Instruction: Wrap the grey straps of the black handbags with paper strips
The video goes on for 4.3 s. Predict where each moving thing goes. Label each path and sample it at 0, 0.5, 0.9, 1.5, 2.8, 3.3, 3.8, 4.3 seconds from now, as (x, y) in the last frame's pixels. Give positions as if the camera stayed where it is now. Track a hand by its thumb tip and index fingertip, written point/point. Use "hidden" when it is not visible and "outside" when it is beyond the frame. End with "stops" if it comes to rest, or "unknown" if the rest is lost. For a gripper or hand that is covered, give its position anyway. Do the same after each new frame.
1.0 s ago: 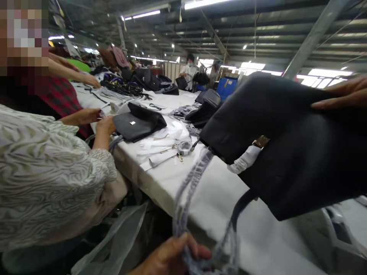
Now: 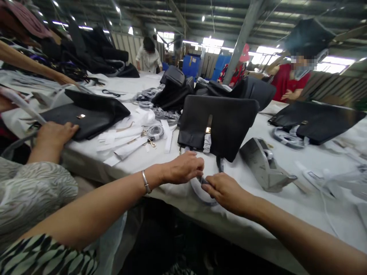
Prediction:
black handbag with grey wrapped handles: (216, 126) (214, 126) (212, 126) (213, 129) stops
left hand: (202, 176)/(199, 174) (191, 167)/(182, 166) (201, 188)/(195, 182) (212, 207)/(211, 200) (188, 157)/(188, 162) (197, 171)/(189, 171) (197, 170)/(188, 172) (203, 180)/(198, 179)
right hand: (203, 189)/(209, 193) (224, 162)/(227, 163) (233, 157)/(224, 151) (222, 207)/(220, 194) (213, 185)/(212, 172) (200, 192)/(201, 191) (240, 203)/(238, 203) (241, 217)/(237, 217)

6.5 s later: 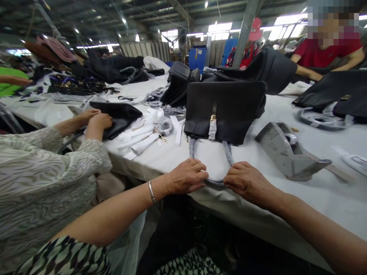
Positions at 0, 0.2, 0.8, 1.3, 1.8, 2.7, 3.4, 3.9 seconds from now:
coiled grey strap: (165, 128) (165, 128) (165, 128) (166, 128) (217, 162) (217, 165) (215, 168) (219, 170)
left hand: (204, 185)/(206, 177) (207, 185)/(208, 175) (211, 186)/(205, 181) (212, 186)/(206, 179) (211, 184)/(210, 178) (206, 169)/(213, 157) (219, 183)/(217, 171) (218, 188)/(216, 177)
right hand: (226, 184)/(226, 187) (223, 181)/(219, 177) (204, 149)/(200, 147) (167, 133)/(168, 131) (216, 166)/(221, 165) (217, 166)/(221, 168) (218, 180)/(213, 173) (231, 172)/(228, 173)

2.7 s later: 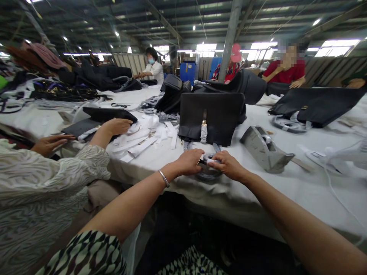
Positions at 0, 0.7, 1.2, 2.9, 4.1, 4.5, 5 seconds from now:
white and brown paper strip: hidden hidden hidden (157, 130) (218, 180) stops
left hand: (199, 167)/(205, 156) (211, 178)/(209, 168) (211, 183)/(209, 174) unknown
right hand: (209, 163)/(212, 166) (211, 176)/(206, 171) (220, 168)/(218, 170) (161, 131)/(161, 133) (215, 176)/(214, 170) (216, 175)/(213, 164) (220, 184)/(218, 178)

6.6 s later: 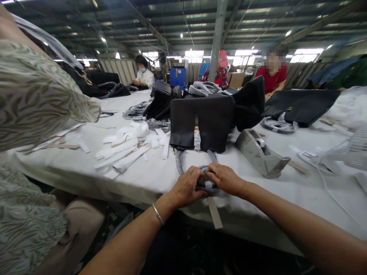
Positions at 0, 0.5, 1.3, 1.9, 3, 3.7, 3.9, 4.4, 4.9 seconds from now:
white and brown paper strip: (213, 209) (214, 206) (208, 187) (209, 184) (209, 185) (209, 185) (210, 186) (208, 184) (207, 177)
left hand: (205, 193)/(204, 177) (206, 194)/(207, 179) (209, 189)/(209, 180) (208, 175)/(207, 176) (204, 174)/(203, 179) (204, 172)/(202, 177) (204, 171)/(202, 177) (204, 173)/(203, 178) (202, 176)/(204, 177)
right hand: (209, 173)/(209, 175) (213, 177)/(209, 176) (216, 197)/(211, 196) (217, 195)/(211, 196) (211, 180)/(210, 179) (211, 194)/(207, 185) (211, 193)/(206, 184) (210, 192)/(204, 183) (209, 186)/(203, 186)

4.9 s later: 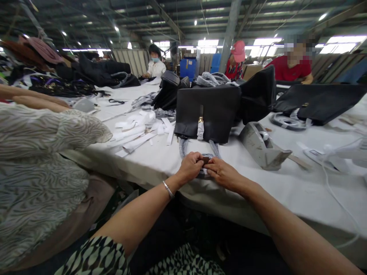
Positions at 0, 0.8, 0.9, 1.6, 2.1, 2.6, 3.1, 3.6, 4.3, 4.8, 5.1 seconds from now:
white and brown paper strip: (206, 163) (205, 164) (205, 164) (206, 167) (206, 167) (206, 173) stops
left hand: (201, 162)/(203, 163) (202, 162)/(203, 163) (202, 162)/(204, 163) (206, 172)/(205, 167) (208, 175)/(205, 171) (206, 175)/(205, 171) (207, 177)/(205, 170) (207, 176)/(208, 171) stops
right hand: (206, 171)/(201, 171) (207, 168)/(207, 168) (207, 168)/(208, 170) (211, 169)/(208, 169) (212, 172)/(204, 170) (210, 174)/(204, 171) (211, 175)/(205, 171) (229, 166)/(224, 161) (270, 142)/(276, 146) (273, 140)/(279, 144) unknown

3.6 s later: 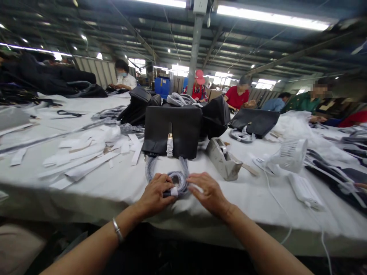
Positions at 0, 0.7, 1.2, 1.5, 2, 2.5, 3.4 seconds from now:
piece of clear tape: hidden hidden hidden hidden (239, 162) (236, 180) (172, 195)
right hand: (193, 183)/(190, 178) (227, 155)/(231, 158) (229, 153)/(233, 156) unknown

